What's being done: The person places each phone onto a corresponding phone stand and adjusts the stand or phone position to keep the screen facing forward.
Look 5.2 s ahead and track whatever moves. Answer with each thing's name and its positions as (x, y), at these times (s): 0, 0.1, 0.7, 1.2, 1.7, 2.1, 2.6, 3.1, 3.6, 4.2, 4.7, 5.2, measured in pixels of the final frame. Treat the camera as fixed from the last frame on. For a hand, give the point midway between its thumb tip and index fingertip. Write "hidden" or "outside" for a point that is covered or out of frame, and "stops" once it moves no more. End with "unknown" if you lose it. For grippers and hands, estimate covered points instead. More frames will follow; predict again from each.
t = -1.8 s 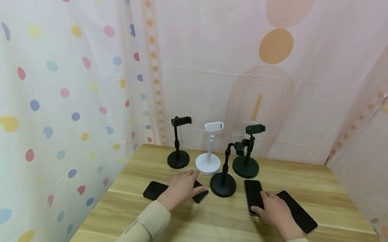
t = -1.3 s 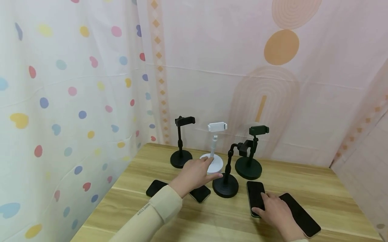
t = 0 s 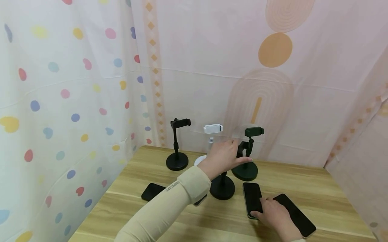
black phone stand: (223, 177) (223, 177) (223, 176) (224, 173) (230, 173) stops
left hand: (234, 150) (234, 150) (234, 150) (235, 150) (233, 151) (230, 148) (230, 149) (228, 150) (228, 150) (228, 150) (231, 146) (227, 146)

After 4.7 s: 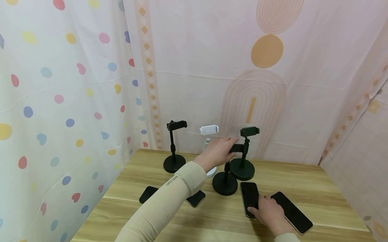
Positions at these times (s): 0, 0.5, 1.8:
left hand: (227, 146) (223, 146) (212, 150)

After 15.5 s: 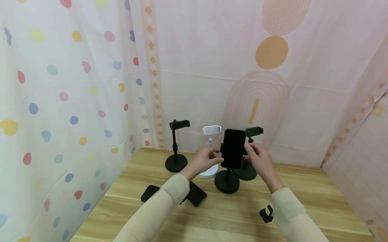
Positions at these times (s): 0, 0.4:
left hand: (213, 155) (208, 161)

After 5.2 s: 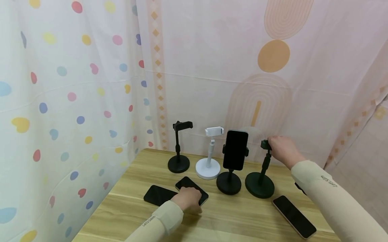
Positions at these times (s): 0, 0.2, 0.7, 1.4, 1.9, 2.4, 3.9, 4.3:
left hand: (190, 205) (190, 205) (192, 204) (191, 202) (192, 198) stops
right hand: (262, 149) (262, 149) (262, 149) (273, 152) (278, 171) (281, 191) (283, 220) (283, 221)

